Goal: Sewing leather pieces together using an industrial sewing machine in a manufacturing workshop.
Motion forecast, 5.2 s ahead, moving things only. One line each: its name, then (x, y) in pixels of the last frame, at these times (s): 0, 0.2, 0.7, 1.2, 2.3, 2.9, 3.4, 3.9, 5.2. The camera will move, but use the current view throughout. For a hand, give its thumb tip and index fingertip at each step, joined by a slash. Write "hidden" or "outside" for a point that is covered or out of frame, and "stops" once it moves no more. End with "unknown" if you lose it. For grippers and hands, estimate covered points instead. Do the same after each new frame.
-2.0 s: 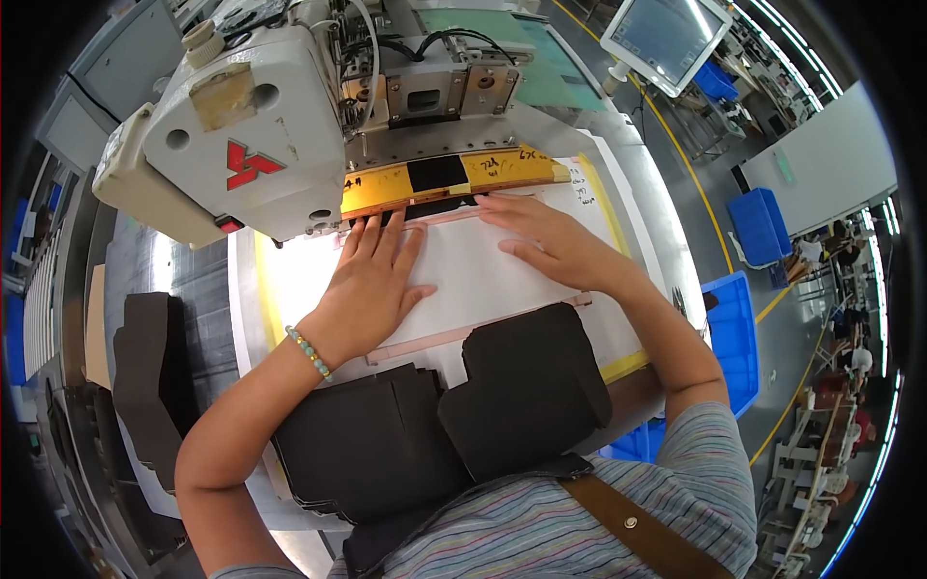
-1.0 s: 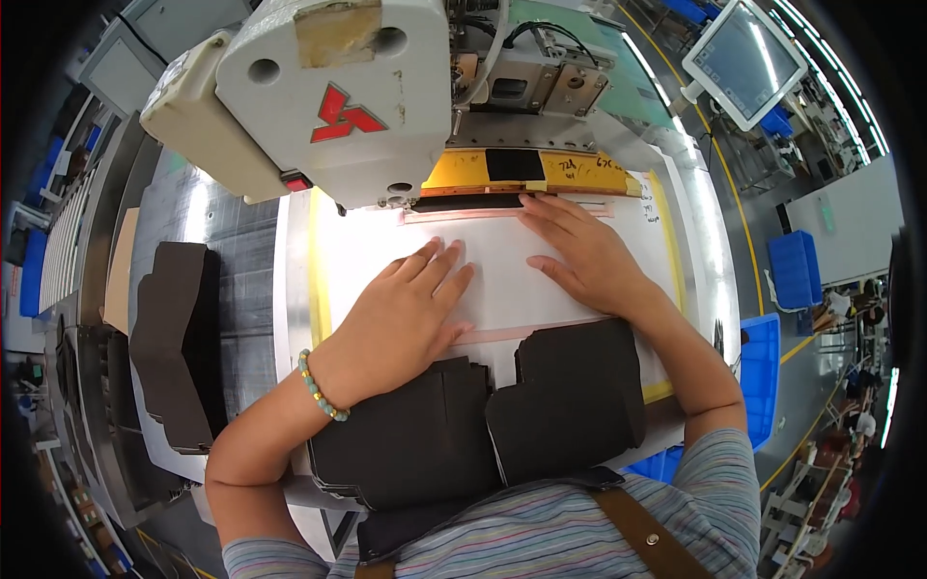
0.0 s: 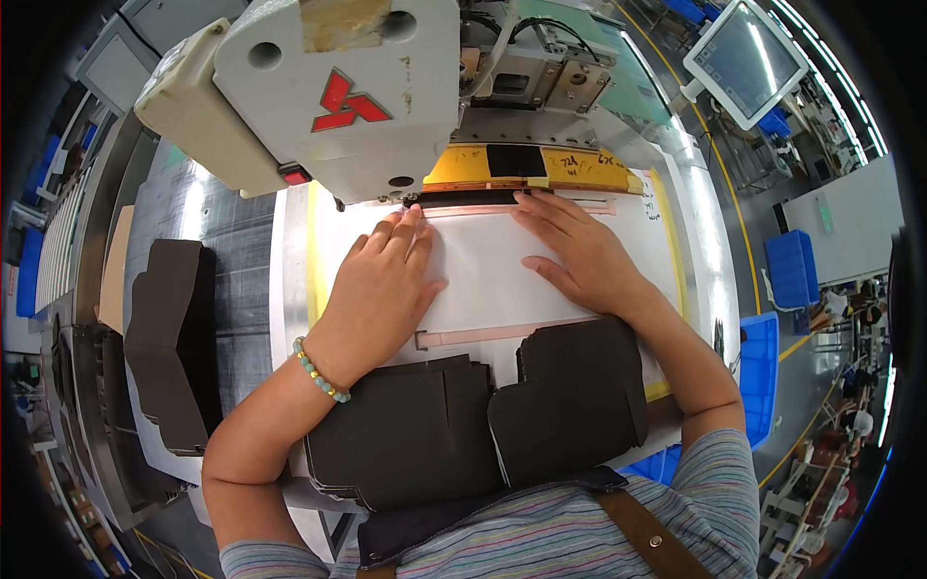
small black leather piece: (468, 198) (468, 197) (466, 197) (467, 195) (503, 110) stops
notched black leather panel: hidden hidden hidden hidden (420, 430) (419, 442) (420, 440) (478, 286) (495, 261)
left hand: (430, 284)/(427, 227) (432, 285)/(427, 225) (426, 286)/(423, 226) (426, 285)/(424, 224) (400, 391)/(409, 358) (411, 386)/(410, 370) (415, 381)/(414, 373) (401, 302)/(412, 248) (418, 270)/(427, 220)
right hand: (527, 264)/(520, 214) (527, 264)/(520, 214) (544, 252)/(538, 220) (541, 250)/(535, 218) (552, 255)/(542, 236) (456, 378)/(453, 362) (446, 384)/(446, 375) (533, 230)/(540, 231) (523, 195)/(534, 193)

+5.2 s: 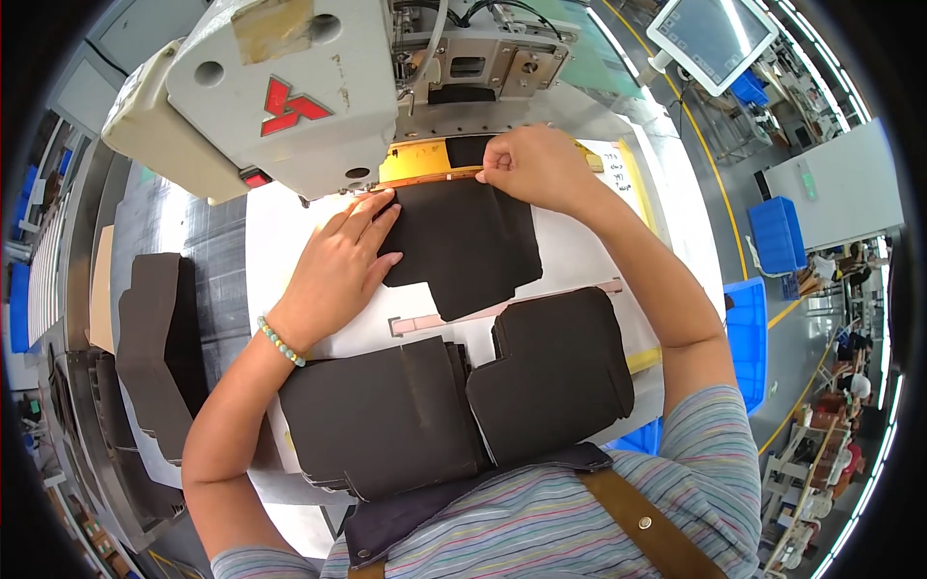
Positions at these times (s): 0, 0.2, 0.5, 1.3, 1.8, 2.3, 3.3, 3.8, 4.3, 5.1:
notched black leather panel: (463, 243) (463, 240) (467, 241) (463, 242) (455, 244) (451, 243) (452, 248) (462, 259) (462, 269) (453, 253)
left hand: (389, 259)/(394, 209) (389, 258)/(395, 210) (432, 259)/(446, 210) (412, 273)/(412, 222) (392, 272)/(388, 222) (388, 271)/(386, 222) (387, 264)/(383, 218) (434, 273)/(440, 226) (454, 261)/(456, 212) (473, 264)/(478, 214)
right hand: (487, 176)/(499, 173) (504, 178)/(510, 162) (524, 235)/(514, 196) (508, 233)/(495, 196) (511, 234)/(495, 200) (506, 236)/(489, 199) (516, 240)/(494, 206) (501, 246)/(481, 209) (491, 254)/(472, 212) (526, 258)/(506, 214)

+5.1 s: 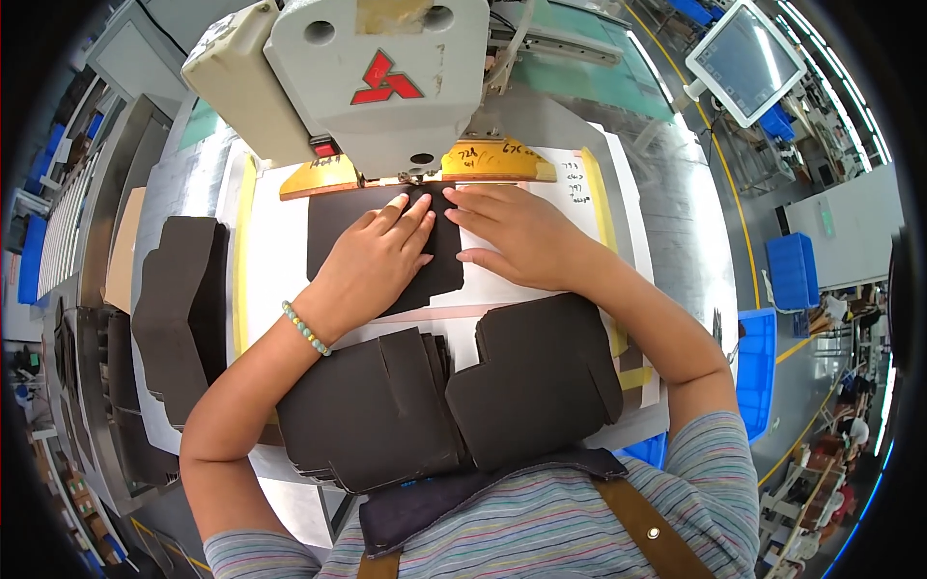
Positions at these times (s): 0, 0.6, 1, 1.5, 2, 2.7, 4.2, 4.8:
small black leather piece: hidden hidden hidden hidden hidden hidden (332, 205) (179, 249)
notched black leather panel: (391, 246) (383, 251) (374, 257) (372, 259) (360, 274) (357, 260) (251, 264) (163, 327)
left hand: (420, 259)/(428, 215) (421, 259)/(421, 212) (418, 259)/(417, 214) (419, 259)/(416, 218) (426, 286)/(446, 238) (410, 383)/(422, 369) (225, 218)/(212, 223) (125, 306)/(132, 311)
right hand: (468, 257)/(453, 216) (468, 257)/(450, 215) (463, 257)/(444, 216) (464, 259)/(444, 216) (475, 303)/(452, 258) (489, 445)/(446, 419) (458, 333)/(440, 312) (466, 326)/(446, 306)

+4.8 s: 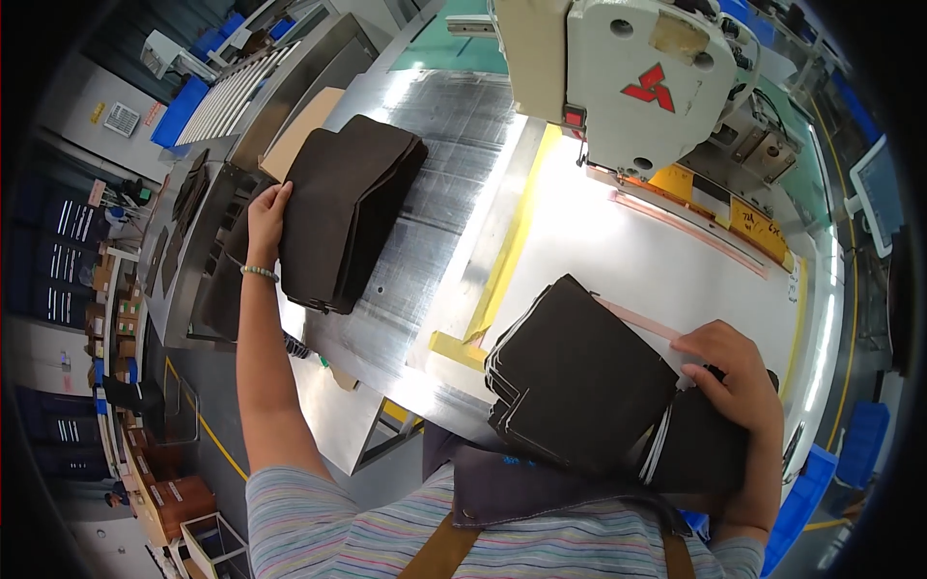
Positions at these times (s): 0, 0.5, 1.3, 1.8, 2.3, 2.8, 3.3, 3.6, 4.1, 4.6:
notched black leather panel: (327, 224) (327, 224) (326, 202) (355, 214) stops
small black leather piece: hidden hidden hidden hidden (648, 398) (649, 399) (649, 401) (661, 419) (780, 308) (740, 250)
stack of notched black leather panels: (579, 373) (579, 373) (579, 373) (579, 373) (509, 384) (509, 371) stops
stack of small black leather pieces: (702, 434) (702, 434) (702, 434) (697, 431) (641, 403) (651, 402) stops
left hand: (290, 184)/(296, 193) (291, 181)/(295, 191) (284, 181)/(289, 169) (536, 243)/(554, 221) (631, 340)/(660, 314) (632, 351)/(673, 331) (639, 349)/(665, 342) (637, 349)/(672, 347) (631, 370)/(678, 343) (687, 287)/(713, 248)

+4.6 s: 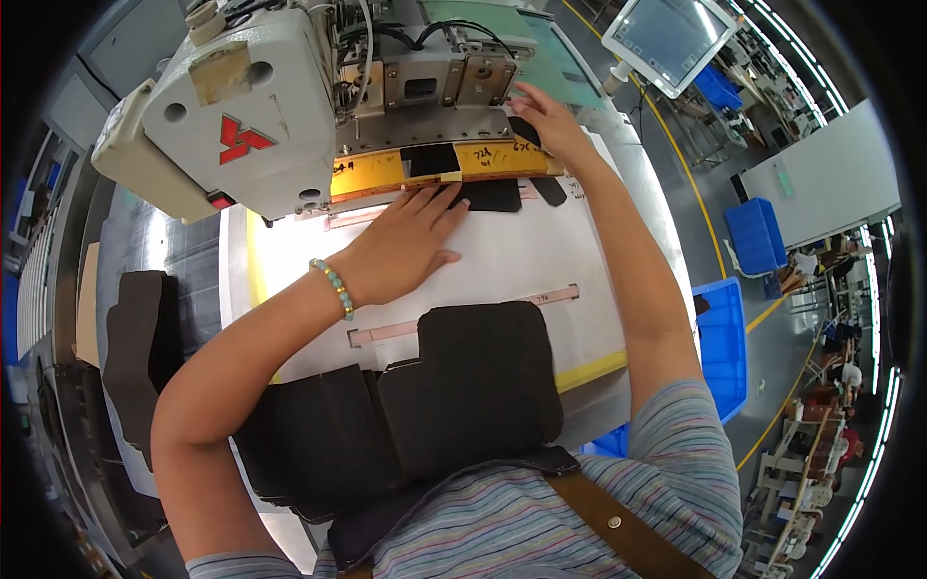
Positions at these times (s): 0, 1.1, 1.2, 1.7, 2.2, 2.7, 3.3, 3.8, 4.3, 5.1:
small black leather piece: (500, 185) (454, 190) (448, 192) (424, 193) (397, 199) (382, 200) (384, 200) (381, 200) (392, 199) (393, 200)
left hand: (454, 257)/(463, 204) (433, 261)/(422, 195) (424, 263)/(411, 196) (403, 269)/(385, 200) (395, 309)/(389, 251) (388, 293)/(375, 234) (384, 282)/(365, 222) (377, 279)/(360, 221) stops
right hand: (518, 107)/(514, 90) (529, 231)/(517, 203) (524, 237)/(510, 203) (476, 241)/(467, 197) (464, 255)/(446, 206) (443, 259)/(430, 209) (442, 264)/(429, 208) (438, 266)/(424, 209) (449, 256)/(443, 215) (458, 237)/(456, 211)

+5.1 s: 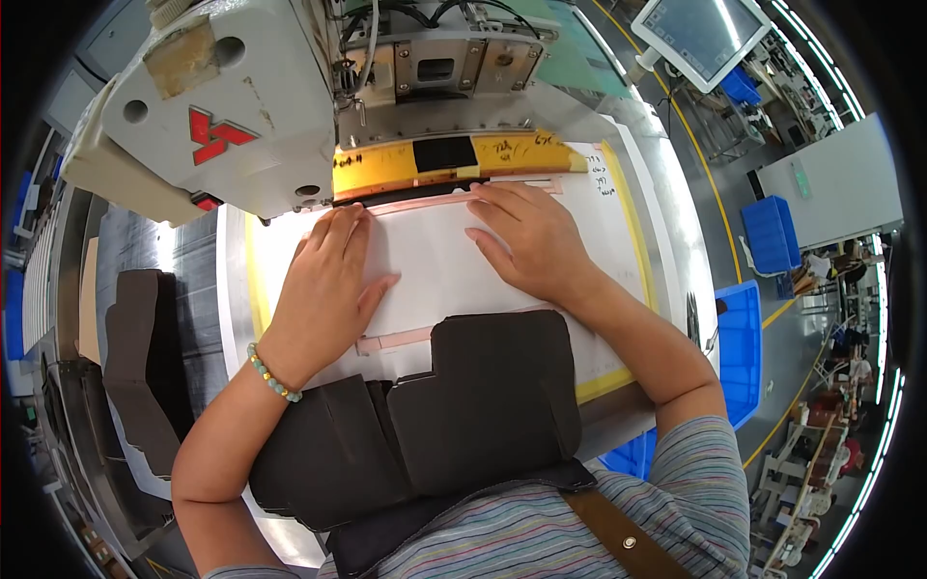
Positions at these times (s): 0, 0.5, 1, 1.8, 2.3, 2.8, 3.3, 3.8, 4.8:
notched black leather panel: hidden hidden (332, 452) (327, 462) (331, 414) (431, 256) (429, 254) (436, 253) (424, 254)
left hand: (383, 278)/(365, 218) (371, 296)/(365, 241) (300, 425)/(292, 390) (304, 395)/(296, 391) (275, 368)/(268, 340) (357, 291)/(360, 245) (361, 285)/(359, 234) (363, 280)/(362, 223) (358, 292)/(357, 234)
right hand: (478, 235)/(475, 207) (472, 253)/(469, 242) (455, 302)/(436, 282) (336, 396)/(333, 381) (349, 337)/(357, 329) (463, 185)/(474, 195) (451, 186)/(469, 188) (477, 189)/(481, 174) (487, 234)/(464, 210)

